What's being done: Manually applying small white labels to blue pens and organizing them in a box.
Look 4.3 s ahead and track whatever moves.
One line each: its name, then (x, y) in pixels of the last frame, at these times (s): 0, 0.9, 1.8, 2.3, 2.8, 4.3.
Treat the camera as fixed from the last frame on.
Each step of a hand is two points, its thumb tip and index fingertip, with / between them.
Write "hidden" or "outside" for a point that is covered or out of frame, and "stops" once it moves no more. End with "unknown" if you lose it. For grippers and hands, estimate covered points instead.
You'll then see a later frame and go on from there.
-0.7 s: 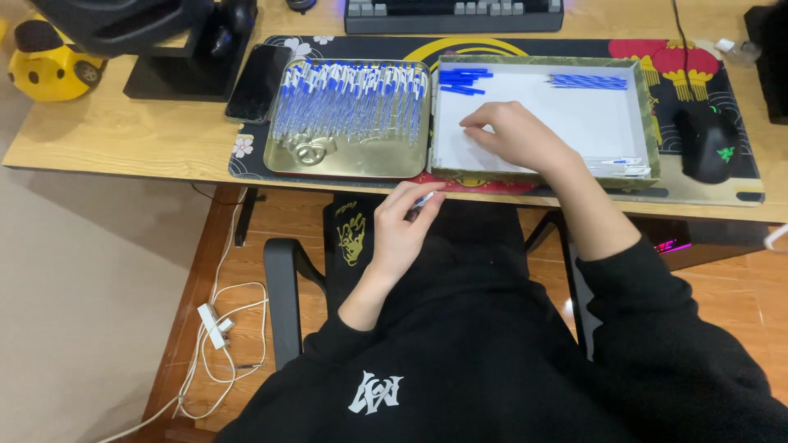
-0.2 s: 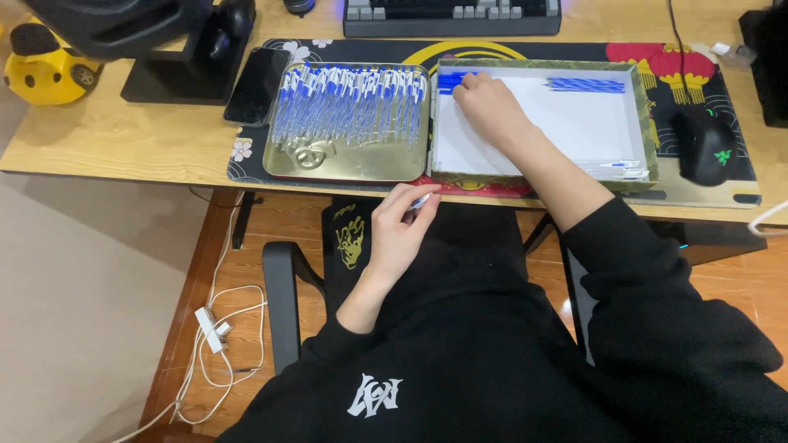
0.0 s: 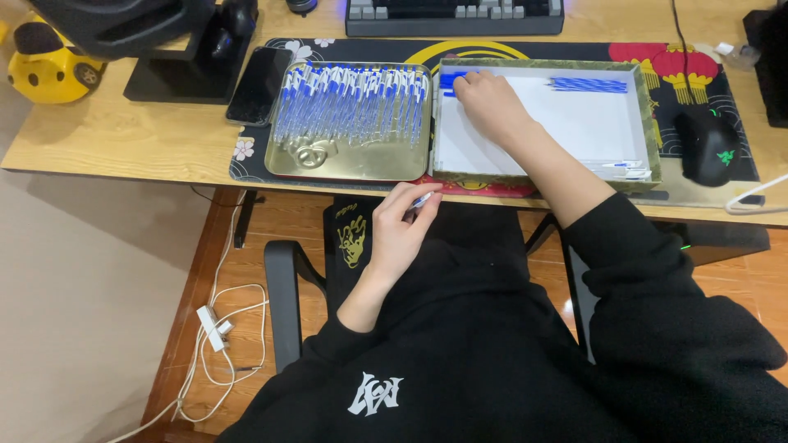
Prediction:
clear pen with white clip: (421, 201) (442, 213) (431, 212) (436, 205) (437, 207) (428, 207)
blue pen plunger: hidden (475, 188) (465, 192) (461, 194) (461, 198) (442, 199)
left hand: (437, 200)/(440, 189) (459, 211)/(461, 197) (451, 206)/(453, 195) (453, 201)/(455, 192) (455, 206)/(457, 191) (442, 200)/(445, 198)
right hand: (470, 96)/(467, 97) (465, 198)/(468, 182) (467, 194)/(464, 186) (473, 189)/(467, 188) (472, 194)/(460, 193) (455, 218)/(450, 171)

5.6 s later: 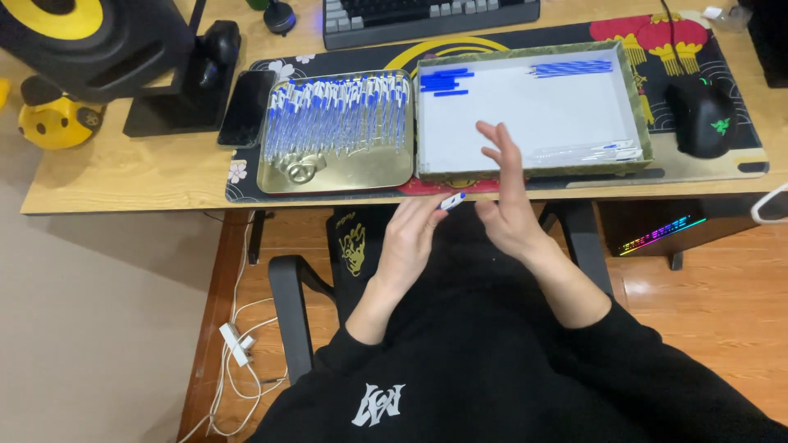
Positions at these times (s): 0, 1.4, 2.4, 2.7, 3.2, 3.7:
clear pen with white clip: (451, 202) (356, 115) hidden hidden hidden hidden
empty clear pen barrel: hidden hidden (576, 139) (523, 99) (384, 165) (373, 183)
left hand: (445, 212)/(452, 191) (365, 112)/(360, 95) (391, 94)/(383, 90) (455, 111)/(456, 86) (349, 163)/(355, 153) (334, 175)/(351, 172)
right hand: (480, 208)/(497, 125) (562, 102)/(557, 75) (556, 136)/(553, 137) (528, 80)/(530, 47) (448, 157)/(442, 152) (433, 173)/(436, 169)

